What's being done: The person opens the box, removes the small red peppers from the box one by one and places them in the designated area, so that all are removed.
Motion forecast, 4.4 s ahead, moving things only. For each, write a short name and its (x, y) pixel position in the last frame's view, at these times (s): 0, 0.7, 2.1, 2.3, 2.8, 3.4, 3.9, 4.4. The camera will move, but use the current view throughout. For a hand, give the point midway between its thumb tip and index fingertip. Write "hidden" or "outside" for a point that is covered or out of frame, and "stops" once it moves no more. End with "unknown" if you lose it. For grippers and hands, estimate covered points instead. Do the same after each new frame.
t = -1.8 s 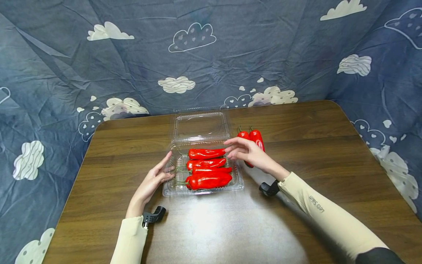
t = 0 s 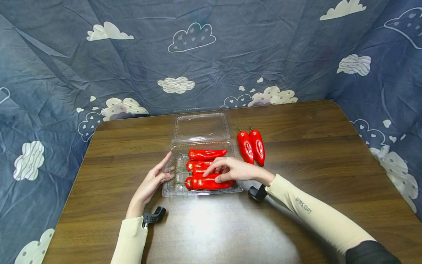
red pepper: (210, 183) (213, 172) (224, 155) (228, 153) (241, 148) (257, 144) (266, 142) (269, 143)
right hand: (216, 178) (219, 166) (227, 150) (232, 148) (244, 142) (261, 137) (269, 135) (274, 135)

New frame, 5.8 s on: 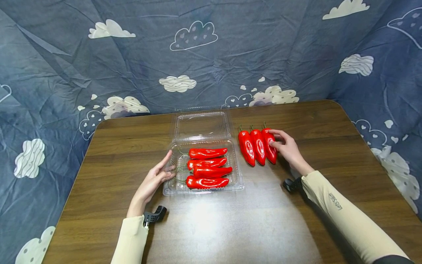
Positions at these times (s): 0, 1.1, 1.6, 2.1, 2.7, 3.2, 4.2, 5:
right hand: (275, 136) (262, 135) (245, 144) (232, 150) (219, 163) (217, 169) (215, 176) (216, 165)

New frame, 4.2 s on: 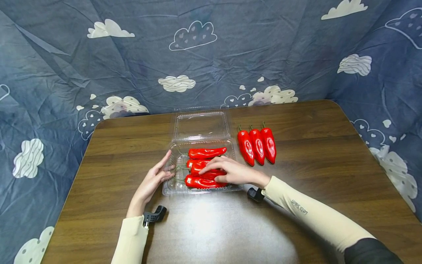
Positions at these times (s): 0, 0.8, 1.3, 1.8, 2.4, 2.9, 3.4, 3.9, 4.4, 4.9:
red pepper: (210, 174) (212, 167) (217, 162) (226, 157) (236, 152) (247, 147) (258, 143) (268, 142) (275, 141) (281, 141)
right hand: (214, 175) (215, 165) (220, 158) (229, 152) (242, 146) (253, 141) (264, 137) (272, 135) (279, 134) (285, 133)

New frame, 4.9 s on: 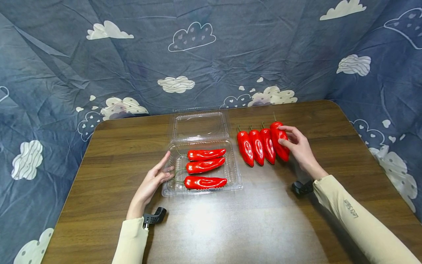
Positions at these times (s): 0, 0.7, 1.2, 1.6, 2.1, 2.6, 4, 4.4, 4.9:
right hand: (284, 133) (288, 135) (284, 136) (284, 136) (288, 132) (283, 130) (240, 145) (227, 154) (215, 169)

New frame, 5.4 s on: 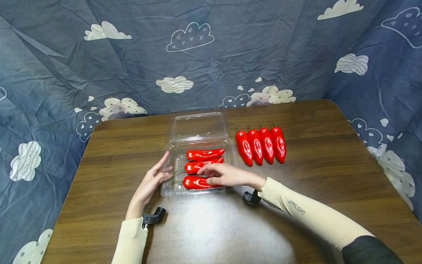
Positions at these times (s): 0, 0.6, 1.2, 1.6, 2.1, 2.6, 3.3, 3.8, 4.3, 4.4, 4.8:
red pepper: (204, 183) (204, 183) (203, 182) (205, 173) (212, 168) (219, 162) (234, 155) (243, 151) (251, 149) (254, 148) (262, 148)
right hand: (209, 177) (207, 182) (208, 178) (210, 172) (216, 163) (222, 160) (237, 151) (247, 148) (256, 145) (258, 144) (265, 144)

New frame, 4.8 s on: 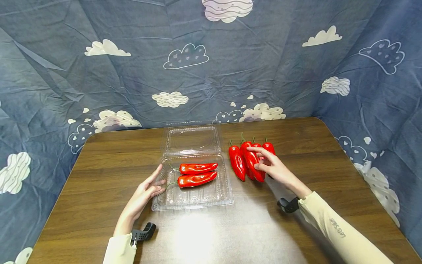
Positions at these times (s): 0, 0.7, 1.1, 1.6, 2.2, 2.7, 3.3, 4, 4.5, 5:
red pepper: (253, 161) (266, 158) (271, 156) (277, 156) (283, 157) (282, 158) stops
right hand: (257, 157) (270, 153) (275, 152) (281, 150) (287, 150) (287, 152) (288, 152) (289, 152) (290, 148) (278, 145)

